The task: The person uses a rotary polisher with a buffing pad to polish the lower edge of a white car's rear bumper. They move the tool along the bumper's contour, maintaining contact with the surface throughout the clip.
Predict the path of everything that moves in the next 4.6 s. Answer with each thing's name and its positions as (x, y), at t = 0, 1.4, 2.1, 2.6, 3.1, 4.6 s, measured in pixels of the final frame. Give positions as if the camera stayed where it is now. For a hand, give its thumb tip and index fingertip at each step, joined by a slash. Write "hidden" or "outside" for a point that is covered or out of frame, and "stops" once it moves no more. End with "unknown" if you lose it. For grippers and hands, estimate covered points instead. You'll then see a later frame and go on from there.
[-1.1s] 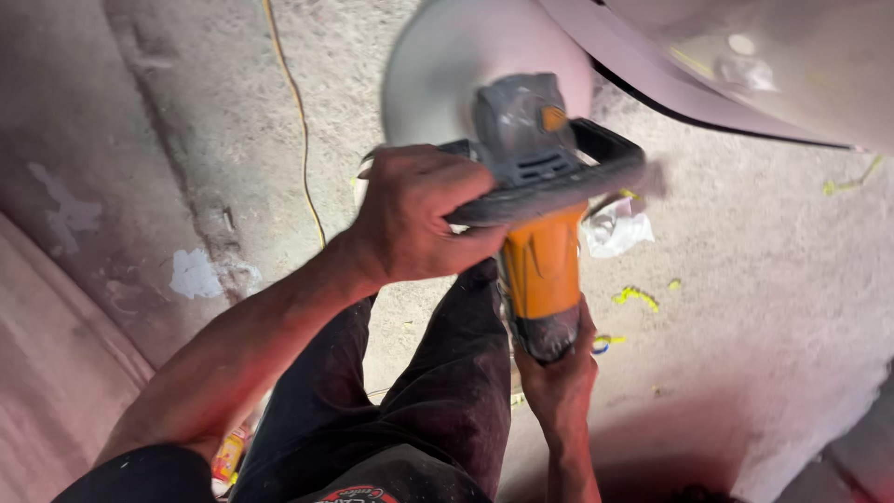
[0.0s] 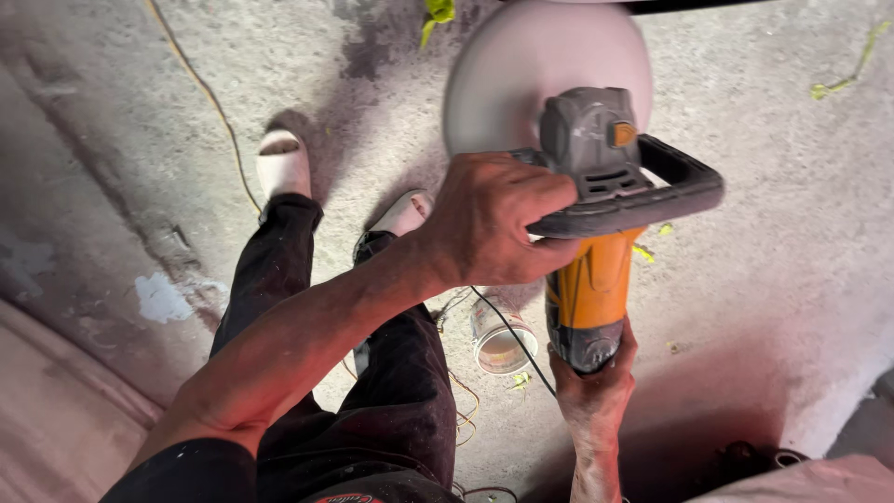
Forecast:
orange rotary polisher with buffing pad: (594, 210) outside outside outside (337, 145) (322, 130)
left hand: (578, 232)/(553, 215) outside outside outside (206, 144)/(156, 125) (203, 130)/(157, 107)
right hand: (552, 346)/(621, 311) (293, 222)/(363, 157) (214, 30)/outside (298, 216)/(368, 145) (378, 315)/(446, 261) (355, 299)/(425, 250)

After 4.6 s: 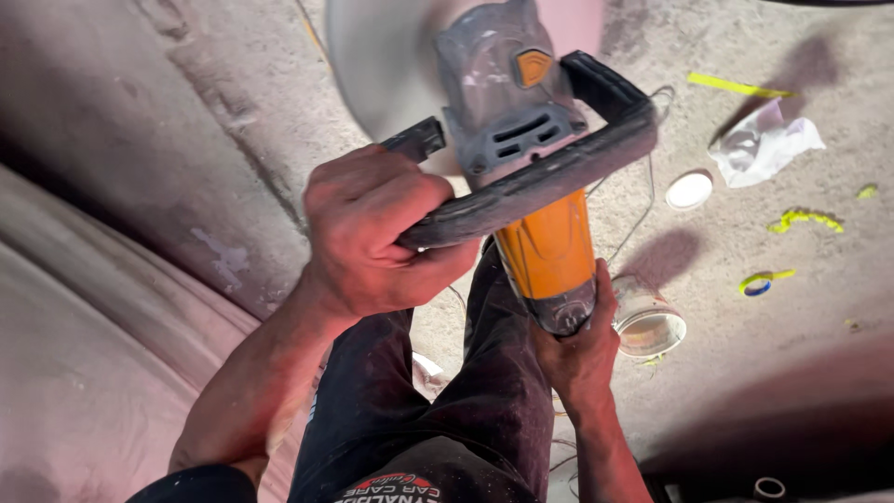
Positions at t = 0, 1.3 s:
orange rotary polisher with buffing pad: (528, 170) (685, 230)
left hand: (473, 219)/(444, 209) (681, 277)/(664, 257)
right hand: (534, 315)/(609, 267) (609, 336)/(687, 311)

